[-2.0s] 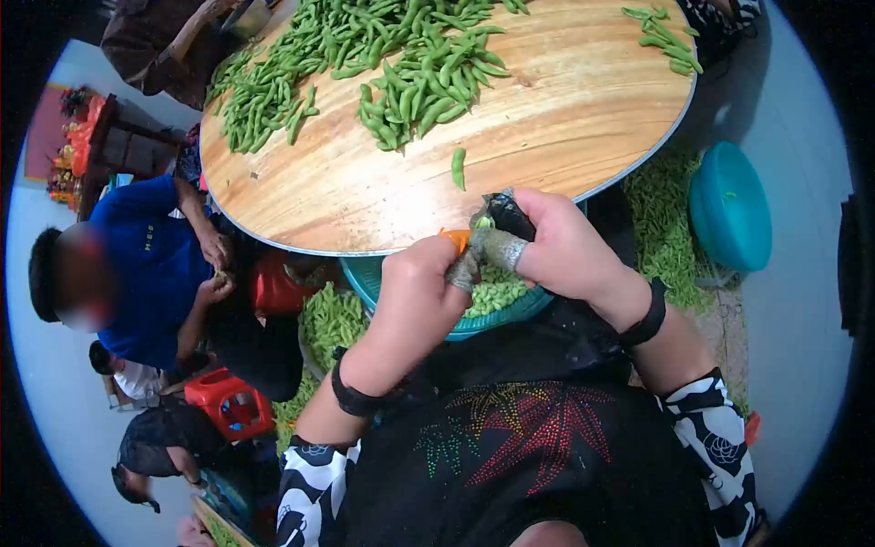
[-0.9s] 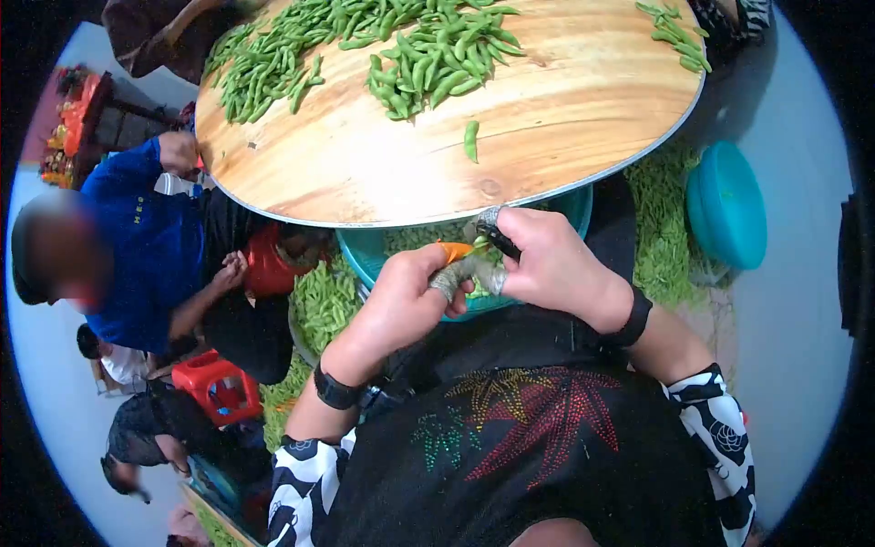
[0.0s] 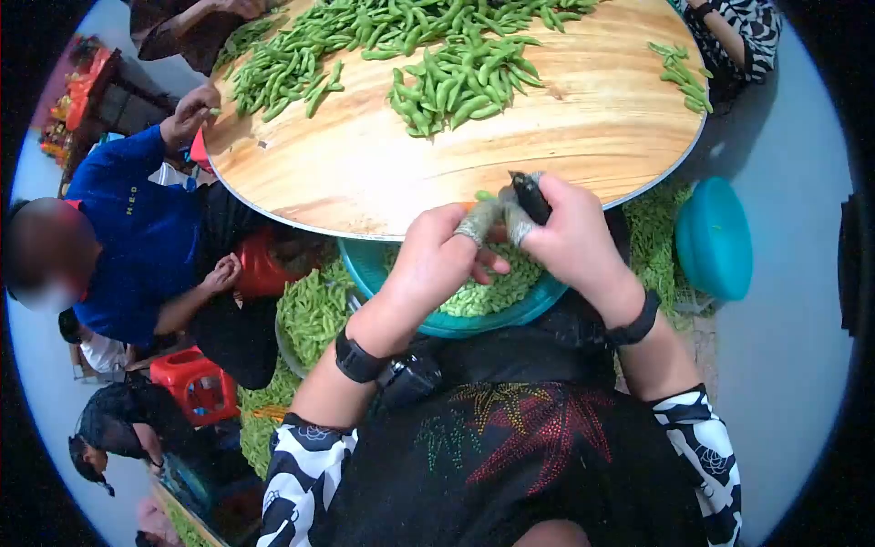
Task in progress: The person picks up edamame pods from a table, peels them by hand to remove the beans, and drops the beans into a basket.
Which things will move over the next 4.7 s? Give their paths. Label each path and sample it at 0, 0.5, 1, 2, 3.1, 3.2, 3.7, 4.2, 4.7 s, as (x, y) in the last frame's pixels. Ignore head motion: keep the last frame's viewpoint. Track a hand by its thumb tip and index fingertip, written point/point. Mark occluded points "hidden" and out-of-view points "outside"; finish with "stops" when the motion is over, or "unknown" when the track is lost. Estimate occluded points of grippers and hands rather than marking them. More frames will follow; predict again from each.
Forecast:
small black peeling blade: (530, 197) (517, 225) (509, 230) (511, 259) (481, 258) (480, 255) (506, 245) (566, 197) (566, 195)
green edamame pod: (487, 198) (488, 214) (490, 226) (480, 252) (465, 276) (440, 283) hidden hidden hidden
green edamame pod: hidden hidden hidden hidden hidden hidden hidden (512, 152) (540, 176)
left hand: (484, 221)/(493, 217) (483, 237)/(490, 225) (472, 247)/(473, 232) (461, 277)/(480, 264) (438, 299)/(466, 279) (416, 301)/(443, 277) (455, 161)/(465, 134) (498, 172)/(504, 163) (531, 211)/(536, 210)
right hand: (513, 219)/(521, 202) (528, 252)/(500, 218) (517, 253)/(485, 229) (511, 280)/(504, 246) (480, 283)/(493, 262) (484, 276)/(494, 260) (504, 269)/(504, 240) (570, 220)/(551, 179) (574, 222)/(541, 174)

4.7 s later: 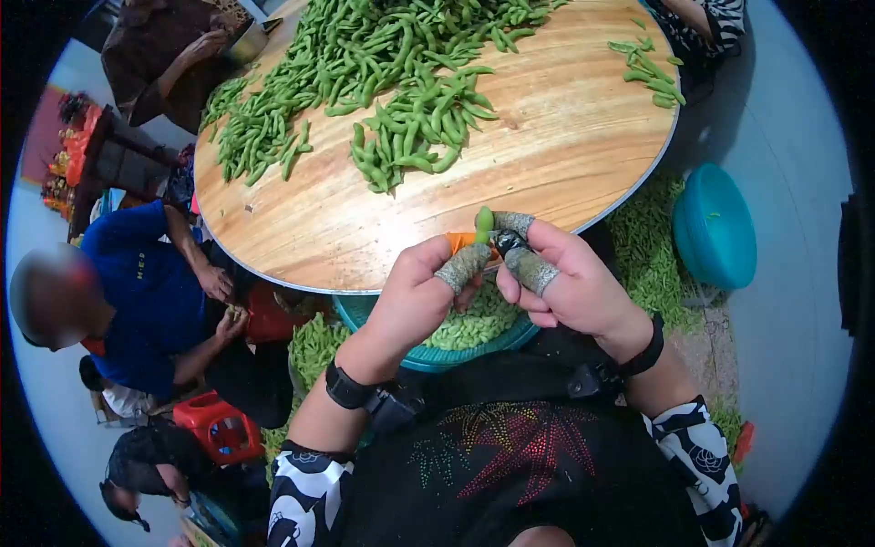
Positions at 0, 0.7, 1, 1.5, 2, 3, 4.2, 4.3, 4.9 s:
small black peeling blade: (509, 242) (495, 258) (492, 269) (471, 283) (470, 300) (490, 284) (481, 270) (482, 271) (500, 277)
green edamame pod: (484, 226) (470, 258) (473, 262) (458, 302) (442, 321) hidden hidden hidden hidden
green edamame pod: hidden hidden hidden hidden hidden hidden (462, 268) (463, 271) (450, 287)
left hand: (479, 260)/(488, 256) (460, 277)/(459, 263) (450, 290)/(455, 280) (426, 342)/(455, 324) (447, 332)/(447, 339) (394, 168)/(392, 159) (445, 294)/(437, 286) (442, 298)/(438, 291) (445, 313)/(457, 306)
right hand: (517, 269)/(483, 224) (501, 275)/(470, 258) (502, 284)/(469, 263) (481, 305)/(470, 274) (456, 327)/(467, 311) (484, 302)/(483, 279) (493, 292)/(461, 265) (493, 294)/(463, 267) (493, 290)/(490, 262)

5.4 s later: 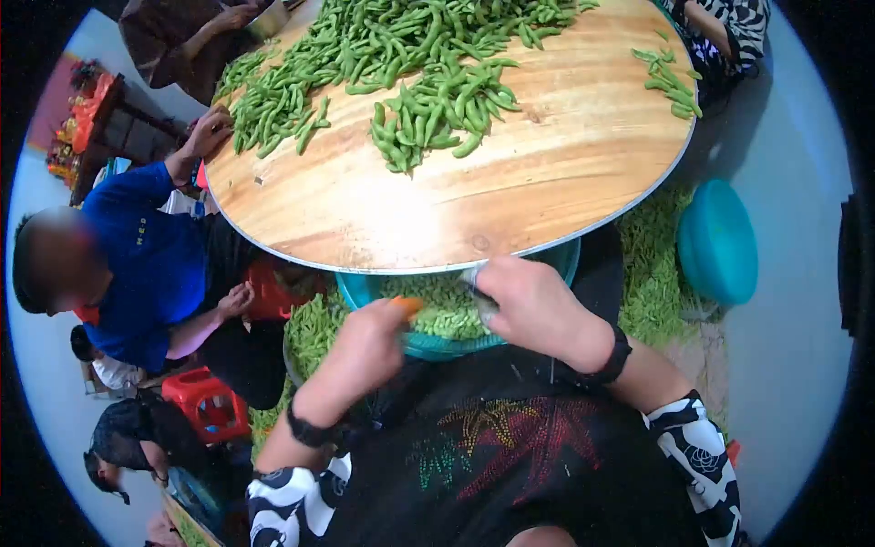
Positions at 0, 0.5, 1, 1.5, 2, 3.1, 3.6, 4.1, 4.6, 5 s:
small black peeling blade: (477, 287) (504, 261) (507, 198) (507, 218) (500, 244) (478, 277) (504, 275) (501, 93) (534, 105) (553, 110)
green edamame pod: (468, 145) (468, 167) (468, 192) (479, 211) (481, 240) (459, 279) (433, 313) hidden hidden hidden
green edamame pod: hidden hidden hidden hidden hidden hidden hidden hidden (514, 109) (533, 116)
left hand: (396, 325)/(421, 302) (460, 165)/(460, 155) (449, 188)/(460, 184) (475, 237)/(488, 231) (464, 270)/(470, 247) (423, 328)/(459, 290) (423, 324)/(438, 310) (418, 275)/(425, 244) (475, 188)/(477, 174) (513, 115)/(515, 105)
right hand: (486, 309)/(487, 289) (502, 278)/(504, 261) (496, 217)/(497, 196) (508, 243)/(490, 208) (504, 262)/(473, 239) (474, 298)/(481, 267) (493, 289)/(501, 270) (505, 103)/(511, 98) (530, 121)/(541, 113) (550, 128)/(556, 123)

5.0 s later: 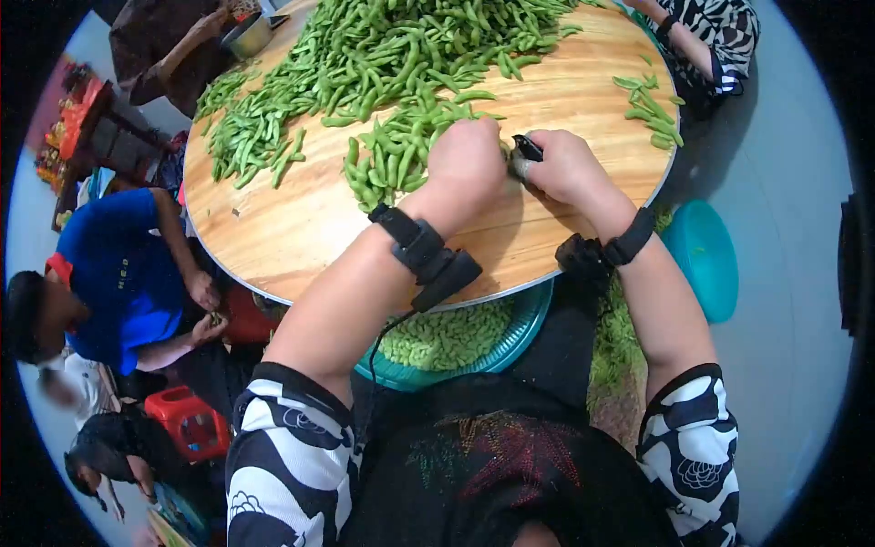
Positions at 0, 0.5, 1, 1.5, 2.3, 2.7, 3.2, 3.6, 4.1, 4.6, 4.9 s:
small black peeling blade: (528, 148) (512, 155) (482, 197) (461, 286) (459, 305) (472, 310) (479, 300) (473, 311) (479, 212) (496, 164) (470, 127)
green edamame pod: (507, 155) (483, 203) (422, 252) (432, 281) (442, 300) (422, 290) (452, 309) (446, 318) hidden hidden hidden
left hand: (487, 154)/(489, 144) (470, 215)/(464, 203) (423, 268)/(424, 247) (425, 303)/(435, 292) (440, 331)/(433, 313) (421, 314)/(430, 310) (434, 340)/(443, 337) (417, 352)/(443, 327) (295, 363)/(296, 338) (416, 297)/(429, 275) (435, 292)/(453, 270)
right hand: (524, 168)/(531, 161) (514, 163)/(518, 163) (474, 206)/(489, 199) (467, 310)/(441, 280) (457, 321)/(432, 302) (475, 336)/(444, 306) (462, 325)/(453, 317) (456, 330)/(461, 302) (467, 225)/(479, 218) (490, 176)/(501, 174) (473, 143)/(480, 132)

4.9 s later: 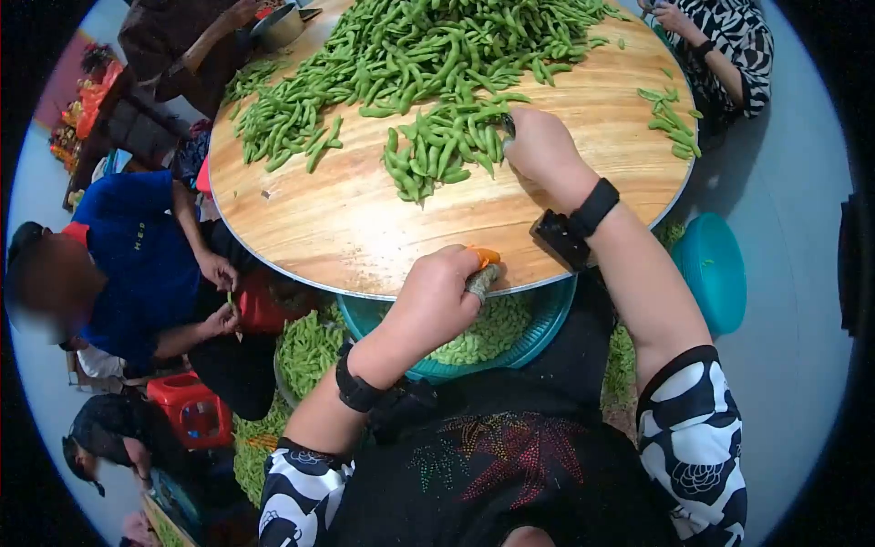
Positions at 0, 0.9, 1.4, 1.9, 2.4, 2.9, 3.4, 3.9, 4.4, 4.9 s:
small black peeling blade: (509, 126) (535, 266) (509, 302) (482, 289) (464, 328) (489, 162) (518, 252) (517, 278) (514, 290) (510, 131)
green edamame pod: hidden (505, 259) (489, 301) (454, 310) (400, 349) hidden hidden hidden hidden hidden
green edamame pod: hidden hidden hidden hidden hidden hidden (472, 249) (498, 274) (481, 307) (314, 327)
left hand: (474, 277)/(492, 258) (494, 280)/(503, 277) (469, 306)/(480, 333) (426, 306)/(450, 333) (390, 350)/(386, 377) (399, 299)/(394, 288) (471, 264)/(481, 260) (488, 293)/(499, 300) (464, 305)/(485, 325) (352, 346)/(329, 345)
right hand: (511, 142)/(517, 132) (536, 282)/(513, 246) (503, 311)/(485, 272) (464, 314)/(463, 308) (467, 338)/(472, 321) (489, 175)/(497, 166) (520, 272)/(507, 236) (517, 304)/(489, 276) (497, 314)/(489, 302) (496, 145)/(514, 140)

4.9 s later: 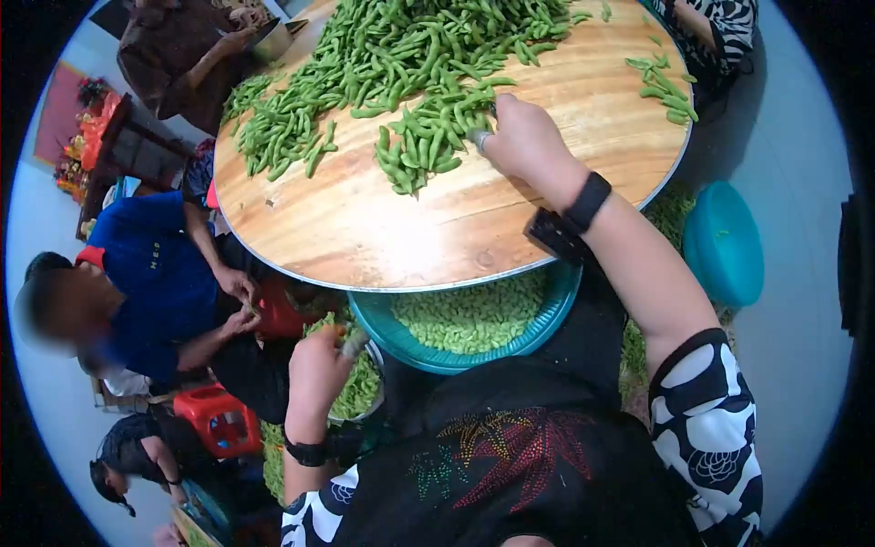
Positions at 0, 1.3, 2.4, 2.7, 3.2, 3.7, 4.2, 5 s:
small black peeling blade: (494, 114) (523, 241) (511, 282) (515, 297) (506, 305) (521, 293) (530, 304) (501, 166)
green edamame pod: hidden (498, 229) (489, 284) (489, 305) (483, 319) (505, 331) (490, 311) (338, 345)
left hand: (360, 340)/(338, 341) (490, 253)/(501, 248) (485, 314)/(493, 308) (473, 336)/(493, 321) (478, 336)/(479, 348) (500, 330)/(503, 336) (481, 326)/(483, 330) (342, 349)/(328, 354)
right hand: (482, 129)/(500, 122) (528, 264)/(499, 225) (517, 304)/(493, 297) (502, 318)/(507, 295) (496, 323)/(498, 309) (505, 300)/(507, 316) (523, 306)/(527, 284) (493, 181)/(506, 171)

